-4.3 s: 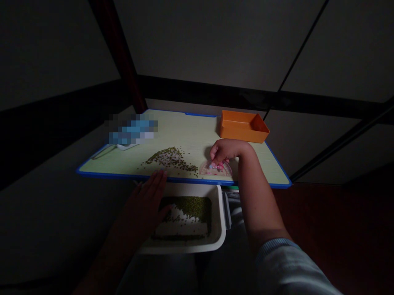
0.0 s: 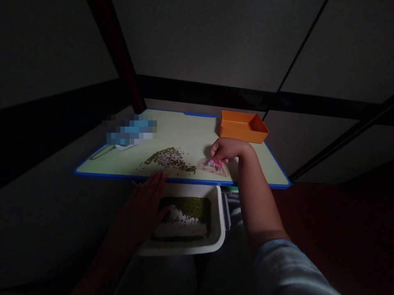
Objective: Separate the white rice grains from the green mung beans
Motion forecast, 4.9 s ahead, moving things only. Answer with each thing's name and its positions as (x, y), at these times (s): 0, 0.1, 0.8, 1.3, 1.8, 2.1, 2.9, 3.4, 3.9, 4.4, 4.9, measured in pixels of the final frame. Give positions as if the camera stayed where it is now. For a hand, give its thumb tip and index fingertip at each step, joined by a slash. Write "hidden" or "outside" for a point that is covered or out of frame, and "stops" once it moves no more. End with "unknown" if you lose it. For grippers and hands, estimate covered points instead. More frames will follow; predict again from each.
clear pink plastic protractor: (212, 166) (211, 168) (217, 159) (216, 160) (213, 159) (210, 159) (212, 165) (210, 165) (213, 161) (212, 154) (198, 148)
right hand: (212, 164)/(216, 163) (210, 166)/(214, 165) (216, 155)/(218, 156) (215, 156)/(216, 157) (212, 155)/(213, 156) (206, 156)/(209, 157) (213, 162)/(215, 162) (210, 162)/(213, 162) (214, 157)/(214, 159) (215, 150)/(215, 150) (198, 145)/(199, 143)

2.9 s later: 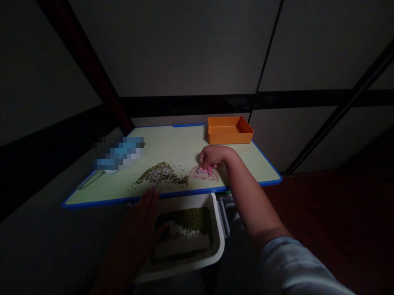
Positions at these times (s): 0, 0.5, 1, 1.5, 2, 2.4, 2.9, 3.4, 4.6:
clear pink plastic protractor: (204, 174) (202, 173) (205, 169) (204, 162) (189, 158) (187, 165) (198, 172) (200, 172) (202, 165)
right hand: (204, 170)/(206, 170) (202, 171)/(204, 170) (205, 165)/(206, 167) (206, 158)/(206, 157) (189, 155)/(189, 153) (187, 162)/(185, 161) (199, 167)/(195, 168) (200, 170)/(199, 169) (205, 160)/(208, 162)

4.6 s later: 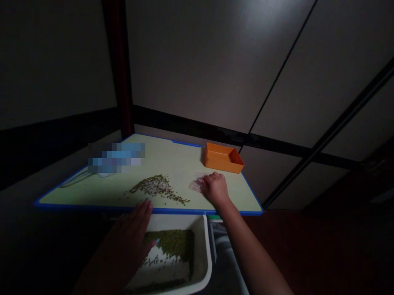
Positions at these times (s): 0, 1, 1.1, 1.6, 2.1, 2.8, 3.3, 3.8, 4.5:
clear pink plastic protractor: (198, 185) (202, 177) (203, 178) (195, 188) (196, 193) (195, 195) (195, 198) (196, 201) (194, 198)
right hand: (202, 181)/(204, 184) (205, 173)/(208, 176) (205, 173)/(208, 176) (196, 183)/(196, 184) (196, 188)/(196, 189) (196, 189)/(196, 190) (196, 191)/(196, 193) stops

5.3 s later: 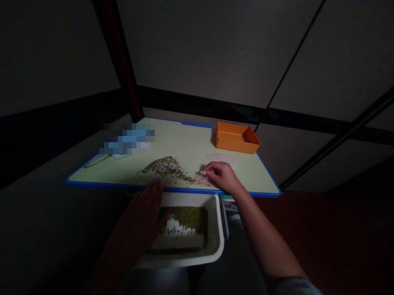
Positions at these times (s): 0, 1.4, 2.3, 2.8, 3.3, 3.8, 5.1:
clear pink plastic protractor: (202, 179) (198, 178) (196, 179) (195, 178) (193, 179) (195, 180) (185, 177)
right hand: (203, 173)/(204, 174) (200, 172)/(202, 174) (198, 173)/(200, 175) (197, 173)/(199, 175) (196, 173)/(198, 175) (196, 174)/(198, 176) (187, 171)/(189, 174)

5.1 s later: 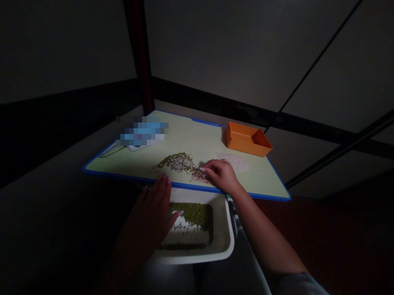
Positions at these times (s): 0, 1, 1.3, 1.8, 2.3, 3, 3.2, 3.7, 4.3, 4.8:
clear pink plastic protractor: (199, 175) (217, 171) (217, 175) (218, 176) (219, 181) (218, 178) (217, 179) (217, 179) (216, 177) (218, 173)
right hand: (202, 169)/(204, 172) (220, 166)/(220, 168) (220, 169)/(220, 171) (221, 170)/(221, 172) (220, 174)/(221, 176) (220, 171)/(220, 172) (218, 172)/(219, 173) (219, 173)/(218, 175) (217, 171)/(218, 172) (222, 167)/(223, 170)

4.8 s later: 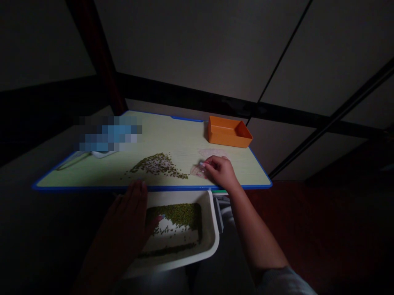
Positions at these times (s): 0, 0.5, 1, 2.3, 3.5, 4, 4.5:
clear pink plastic protractor: (198, 170) (197, 169) (199, 168) (203, 158) (216, 159) (226, 157) (198, 162)
right hand: (202, 165)/(204, 167) (199, 164)/(201, 166) (202, 162)/(204, 164) (204, 152)/(211, 153) (218, 155)/(224, 154) (228, 148)/(229, 152) (202, 155)/(208, 160)

